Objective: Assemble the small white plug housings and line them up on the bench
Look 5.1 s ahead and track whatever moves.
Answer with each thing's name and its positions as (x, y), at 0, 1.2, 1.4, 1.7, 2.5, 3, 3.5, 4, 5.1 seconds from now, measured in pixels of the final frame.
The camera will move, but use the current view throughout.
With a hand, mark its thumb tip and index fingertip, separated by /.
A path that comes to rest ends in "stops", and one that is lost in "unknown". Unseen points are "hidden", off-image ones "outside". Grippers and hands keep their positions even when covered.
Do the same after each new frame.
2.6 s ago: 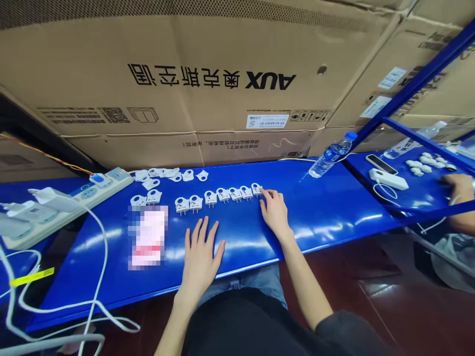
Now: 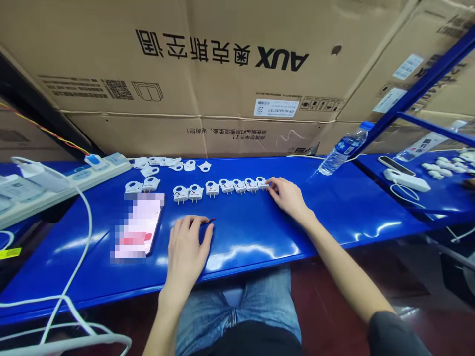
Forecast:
white plug housing: (251, 185) (225, 226) (225, 226) (225, 226) (225, 227) (255, 198) (251, 183) stops
white plug housing: (239, 186) (239, 186) (239, 186) (239, 186) (239, 186) (239, 186) (239, 186) (239, 186) (234, 214)
left hand: (211, 224)/(209, 221) (220, 227)/(220, 225) (220, 228)/(219, 228) (220, 227)/(222, 225) (220, 226)/(220, 231) (209, 224)/(210, 226) (210, 225)/(210, 226) (211, 224)/(210, 225) (217, 227)/(218, 225)
right hand: (270, 188)/(266, 185) (234, 232)/(229, 227) (234, 233)/(229, 228) (234, 234)/(228, 230) (233, 234)/(227, 231) (262, 205)/(258, 202) (258, 186)/(256, 184) (258, 188)/(254, 182) (241, 224)/(235, 218)

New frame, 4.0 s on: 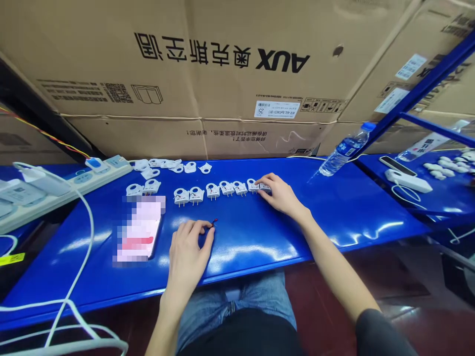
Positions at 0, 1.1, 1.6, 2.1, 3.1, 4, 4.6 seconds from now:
white plug housing: (240, 187) (235, 218) (229, 230) (230, 227) (240, 184) stops
white plug housing: (226, 187) (226, 187) (226, 187) (226, 187) (226, 187) (229, 222) (228, 228)
left hand: (212, 228)/(211, 229) (218, 231)/(220, 228) (222, 234)/(221, 235) (215, 229)/(216, 233) (209, 228)/(209, 231) (217, 230)/(217, 228) (221, 231)/(220, 230)
right hand: (259, 190)/(255, 185) (242, 228)/(236, 222) (237, 237)/(231, 233) (237, 235)/(233, 232) (246, 187)/(243, 182) (242, 226)/(236, 224) (238, 236)/(232, 232)

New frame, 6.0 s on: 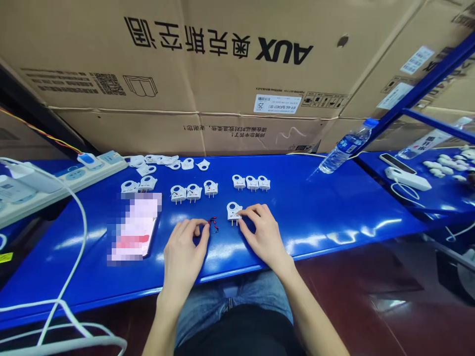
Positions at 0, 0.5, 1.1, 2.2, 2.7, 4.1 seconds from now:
white plug housing: (234, 212) (224, 183) (227, 185) stops
white plug housing: (211, 187) (211, 187) (211, 187) (211, 187) (211, 187) (208, 215)
right hand: (241, 220)/(238, 216) (230, 185)/(228, 183) (234, 188)/(231, 185) (235, 191)/(233, 188) (234, 190)/(232, 187) (217, 220)/(213, 220)

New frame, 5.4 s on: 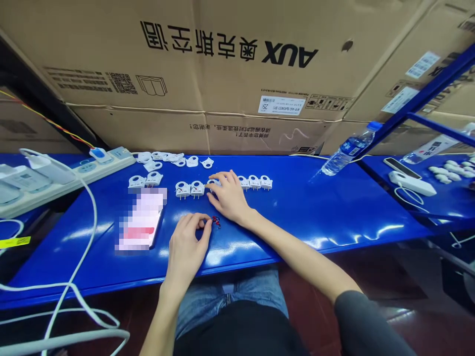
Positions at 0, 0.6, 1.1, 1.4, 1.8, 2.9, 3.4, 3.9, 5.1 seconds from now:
white plug housing: (197, 188) (200, 201) (199, 209) (197, 210) (198, 209) (196, 188) stops
white plug housing: (183, 189) (183, 189) (183, 189) (183, 189) (183, 189) (183, 189) (188, 205) (194, 208) (187, 197)
left hand: (209, 220)/(210, 223) (196, 215)/(194, 210) (195, 216)/(195, 219) (195, 216)/(194, 217) (194, 216)/(194, 217) (201, 219)/(202, 221) (192, 215)/(185, 210) (190, 215)/(190, 217) (197, 220)/(198, 228)
right hand: (208, 193)/(206, 187) (210, 205)/(208, 203) (209, 211)/(205, 211) (208, 212)/(203, 214) (209, 211)/(205, 211) (188, 192)/(188, 190) (196, 210)/(195, 207) (205, 209)/(202, 209) (193, 200)/(194, 198)

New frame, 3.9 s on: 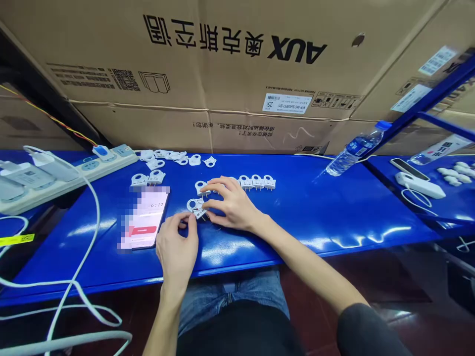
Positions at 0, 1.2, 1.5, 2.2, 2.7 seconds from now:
white plug housing: (197, 208) (189, 197) (187, 189) stops
short red and black wires: (216, 222) (216, 222) (216, 222) (216, 222) (227, 214)
left hand: (192, 215)/(193, 217) (200, 220)/(201, 228) (204, 223)/(204, 230) (221, 223)/(212, 212) (229, 214)/(227, 208)
right hand: (207, 209)/(205, 208) (195, 200)/(196, 197) (192, 191)/(194, 190) (244, 230)/(250, 208) (247, 232)/(253, 211)

